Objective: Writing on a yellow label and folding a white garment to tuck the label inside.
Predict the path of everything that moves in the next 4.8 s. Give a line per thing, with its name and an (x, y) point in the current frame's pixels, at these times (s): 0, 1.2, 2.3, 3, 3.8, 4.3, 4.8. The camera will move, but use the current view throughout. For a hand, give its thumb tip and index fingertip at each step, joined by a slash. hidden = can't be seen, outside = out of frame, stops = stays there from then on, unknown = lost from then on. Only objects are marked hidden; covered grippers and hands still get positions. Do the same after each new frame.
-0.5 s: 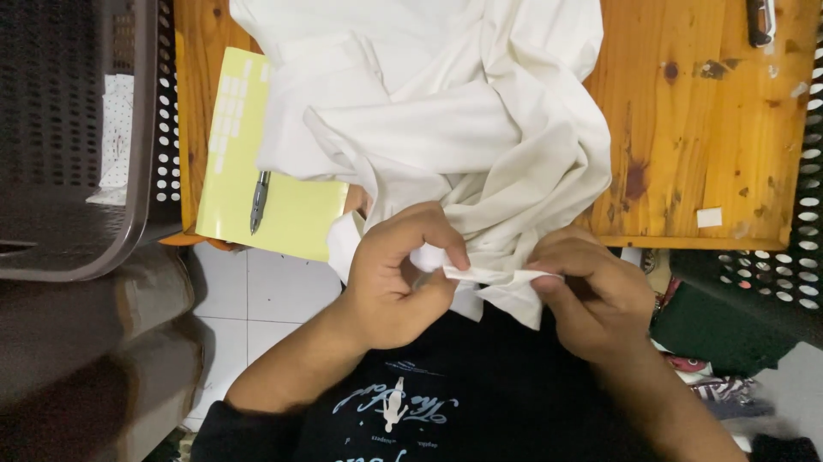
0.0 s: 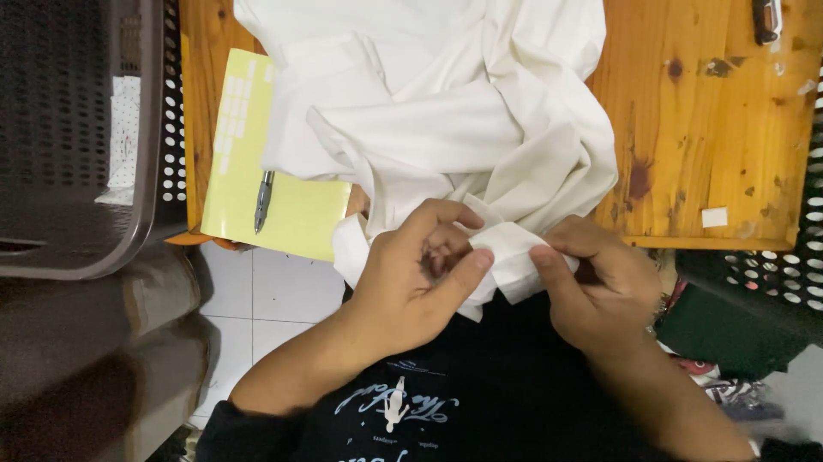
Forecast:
white shirt: (467, 142) (456, 144) (441, 144) (447, 143) (434, 140) (436, 153) (430, 140)
left hand: (484, 256)/(478, 231) (496, 226)/(509, 219) (371, 221)/(374, 211) (424, 233)/(428, 210) (379, 278)/(384, 281) (417, 294)/(413, 290) (365, 262)/(363, 242)
right hand: (536, 247)/(543, 247) (518, 234)/(562, 200) (505, 233)/(513, 228) (624, 189)/(633, 165) (606, 278)/(614, 258) (448, 312)/(457, 288) (461, 252)/(465, 230)

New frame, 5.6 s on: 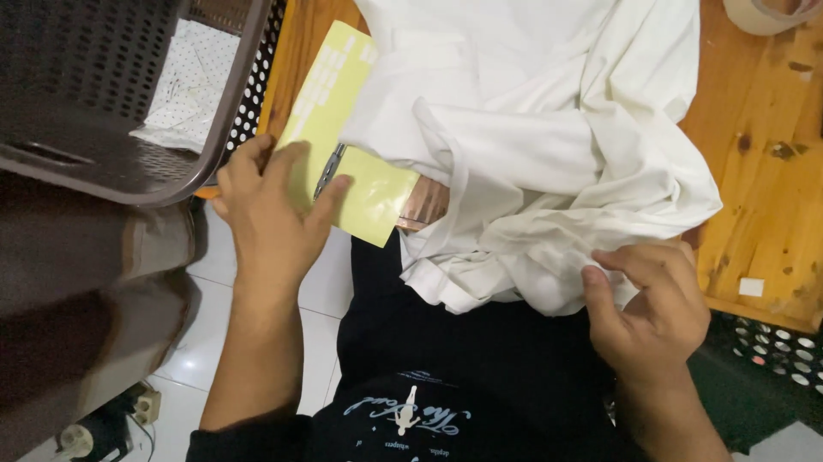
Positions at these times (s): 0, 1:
black pen: (329, 171) (553, 336)
left hand: (336, 179)/(300, 146) (482, 307)/(475, 277)
right hand: (591, 259)/(599, 257) (530, 336)/(527, 318)

